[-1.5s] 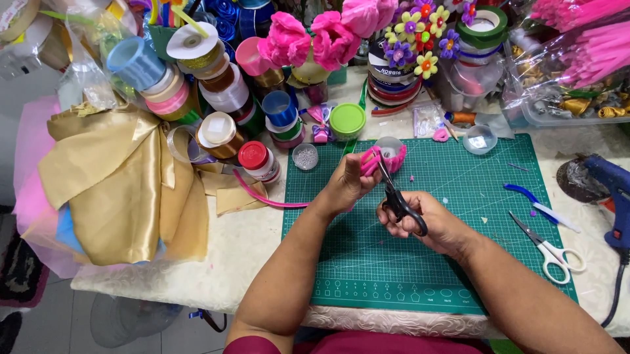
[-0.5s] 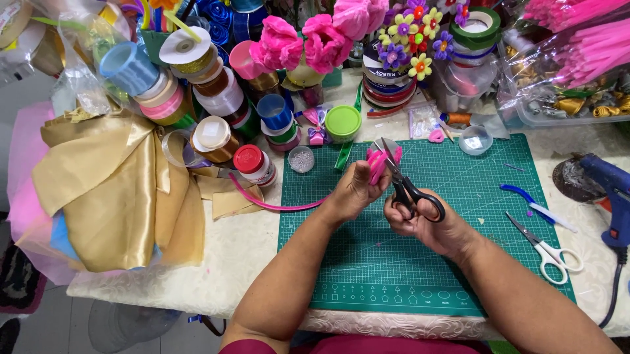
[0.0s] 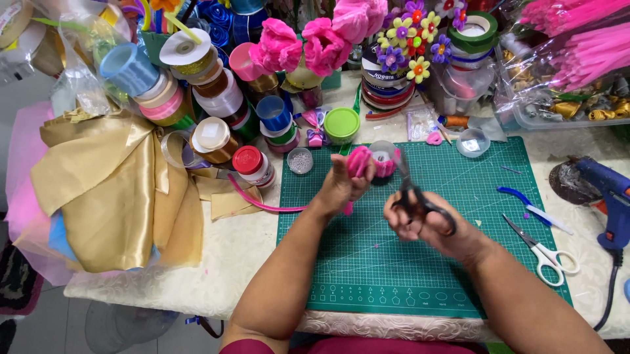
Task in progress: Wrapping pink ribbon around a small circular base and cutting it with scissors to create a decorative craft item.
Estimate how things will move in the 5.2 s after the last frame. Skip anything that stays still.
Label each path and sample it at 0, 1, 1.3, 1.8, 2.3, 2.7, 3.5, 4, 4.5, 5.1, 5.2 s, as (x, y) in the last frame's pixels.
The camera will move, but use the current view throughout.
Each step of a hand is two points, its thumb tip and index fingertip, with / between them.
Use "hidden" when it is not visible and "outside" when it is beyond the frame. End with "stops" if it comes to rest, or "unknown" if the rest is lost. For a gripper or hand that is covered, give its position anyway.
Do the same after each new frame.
black-handled scissors: (411, 192) (401, 191) (400, 191) (406, 183) (441, 171) (427, 171) (422, 162) stops
pink pipe cleaner: (357, 167) (378, 177) (379, 178) (387, 178) (379, 183) (365, 190) (383, 198) (431, 147) (392, 175) (405, 182) (406, 182)
left hand: (332, 154)/(373, 182) (359, 164)/(384, 195) (361, 164)/(383, 197) (374, 165)/(386, 200) (369, 161)/(391, 197) (384, 172)/(389, 181) (398, 185)/(398, 201) (410, 201)/(410, 157) (373, 155)/(385, 151) (408, 179)/(409, 171) (410, 181)/(412, 173)
right hand: (432, 218)/(399, 215) (413, 210)/(389, 224) (412, 214)/(388, 225) (426, 198)/(404, 220) (418, 181)/(422, 159) (436, 193)/(453, 172) (405, 178)/(405, 173) (477, 143)/(481, 147) (423, 166)/(420, 164) (416, 179)/(417, 162) (416, 178)/(416, 164)

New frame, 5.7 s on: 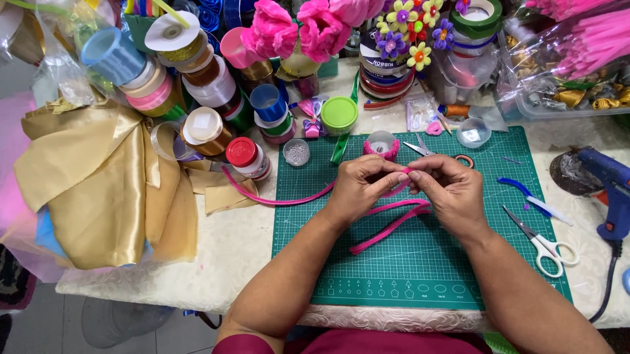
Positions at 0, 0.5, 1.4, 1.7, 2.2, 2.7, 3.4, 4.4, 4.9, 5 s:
black-handled scissors: (425, 152) (425, 152) (425, 152) (428, 161) (436, 161) (407, 173) (406, 173) (419, 159) (430, 154) (426, 163)
pink pipe cleaner: (402, 179) (404, 158) (353, 128) (358, 129) (359, 130) (369, 134) (391, 156) (387, 174) hidden hidden
left hand: (405, 175)/(407, 167) (405, 167)/(416, 173) (368, 146)/(358, 126) (373, 151)/(355, 118) (371, 151)/(354, 116) (379, 153)/(368, 127) (393, 176)/(396, 158) (379, 194)/(386, 178) (380, 195)/(372, 188) (388, 216)/(379, 204)
right hand: (412, 172)/(409, 164) (415, 167)/(417, 167) (433, 177)/(454, 172) (432, 180)/(461, 161) (453, 172)/(466, 166) (419, 182)/(412, 184) (421, 182)/(401, 202) (440, 161)/(443, 187) (434, 170)/(450, 164) (434, 179)/(453, 165)

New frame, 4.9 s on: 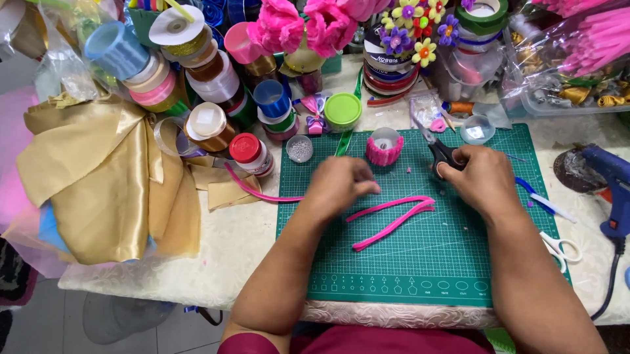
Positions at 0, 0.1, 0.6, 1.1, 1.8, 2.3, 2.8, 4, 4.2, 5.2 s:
black-handled scissors: (438, 149) (434, 159) (421, 160) stops
pink pipe cleaner: (386, 205) (395, 203) (399, 179) (390, 172) (380, 145) (380, 161) (400, 152) (405, 153) (406, 154) (391, 148)
left hand: (383, 193)/(375, 186) (391, 213)/(382, 202) (379, 193)/(378, 194) (390, 183)/(385, 182) (380, 156)/(383, 149) (382, 157)/(386, 139) (397, 164)/(399, 147) (412, 176)/(406, 142) (412, 173)/(408, 144) (392, 149)/(407, 143)
right hand: (437, 168)/(453, 162) (437, 176)/(456, 163) (435, 168)/(431, 165) (412, 179)/(430, 123) (381, 207)/(409, 136) (395, 194)/(418, 140) (430, 162)/(438, 145) (436, 147)/(442, 144) (434, 147)/(440, 145) (398, 172)/(402, 168)

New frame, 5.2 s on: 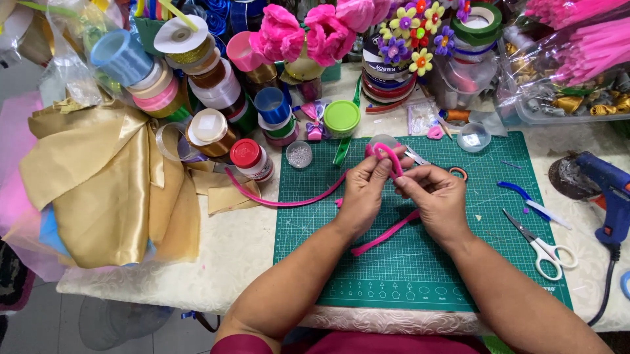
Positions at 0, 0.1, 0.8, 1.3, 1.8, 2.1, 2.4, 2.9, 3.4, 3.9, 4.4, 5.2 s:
black-handled scissors: (421, 161) (421, 161) (430, 167) (395, 181) (403, 174) (405, 171) (405, 169) (404, 169) (418, 166) (433, 166) (420, 161) (420, 161)
pink pipe cleaner: (388, 154) (382, 156) (358, 139) (363, 142) (386, 155) (388, 154) (390, 154) (387, 154) (388, 154) (385, 188) stops
pink pipe cleaner: (389, 232) (389, 232) (389, 232) (389, 232) (389, 232) (389, 232) (389, 232) (389, 232) (389, 232) (389, 232) (384, 209) (390, 207)
pink pipe cleaner: (390, 234) (390, 234) (390, 234) (390, 234) (390, 234) (390, 234) (390, 234) (390, 234) (390, 234) (390, 234) (382, 210) (378, 233)
left hand: (389, 156)/(403, 149) (380, 151)/(399, 155) (360, 144)/(371, 139) (361, 146)/(374, 138) (387, 162)/(398, 158) (386, 163)/(400, 156) (390, 161)/(405, 158) (385, 158)/(397, 164) (386, 158)/(396, 164) (411, 234)/(392, 217) (393, 201)/(389, 203) (402, 195)/(405, 193)
right hand: (395, 178)/(399, 174) (391, 182)/(394, 177) (443, 182)/(455, 171) (404, 204)/(392, 210) (420, 188)/(398, 207) (432, 183)/(395, 207) (429, 180)/(401, 204) (426, 180)/(405, 206) (429, 174)/(415, 197) (433, 184)/(455, 169) (428, 168)/(424, 170) (423, 162)/(421, 161)

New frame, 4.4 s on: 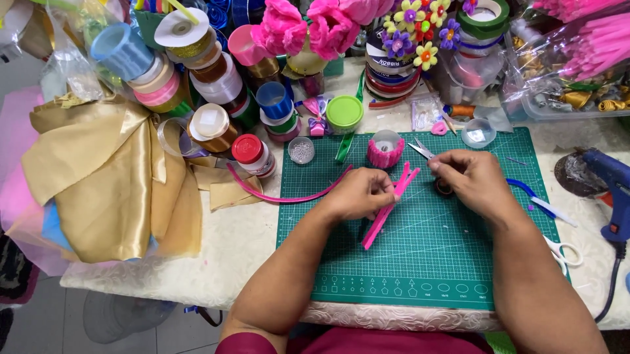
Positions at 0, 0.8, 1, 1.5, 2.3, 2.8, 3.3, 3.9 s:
pink pipe cleaner: (390, 206) (396, 204) (400, 202) (392, 182) (364, 157) (370, 164) (367, 163) (387, 174)
pink pipe cleaner: (387, 206) (382, 229) stops
left hand: (396, 198)/(392, 200) (406, 191)/(409, 189) (409, 199)/(410, 193) (399, 182)/(403, 179) (377, 152)/(379, 136) (381, 155)/(385, 144) (399, 176)/(394, 138) (406, 176)/(409, 158)
right hand: (432, 164)/(428, 166) (427, 158)/(426, 158) (430, 154)/(428, 154) (437, 151)/(437, 149) (377, 198)/(385, 166) (400, 183)/(399, 171) (408, 175)/(407, 168) (412, 173)/(414, 160)

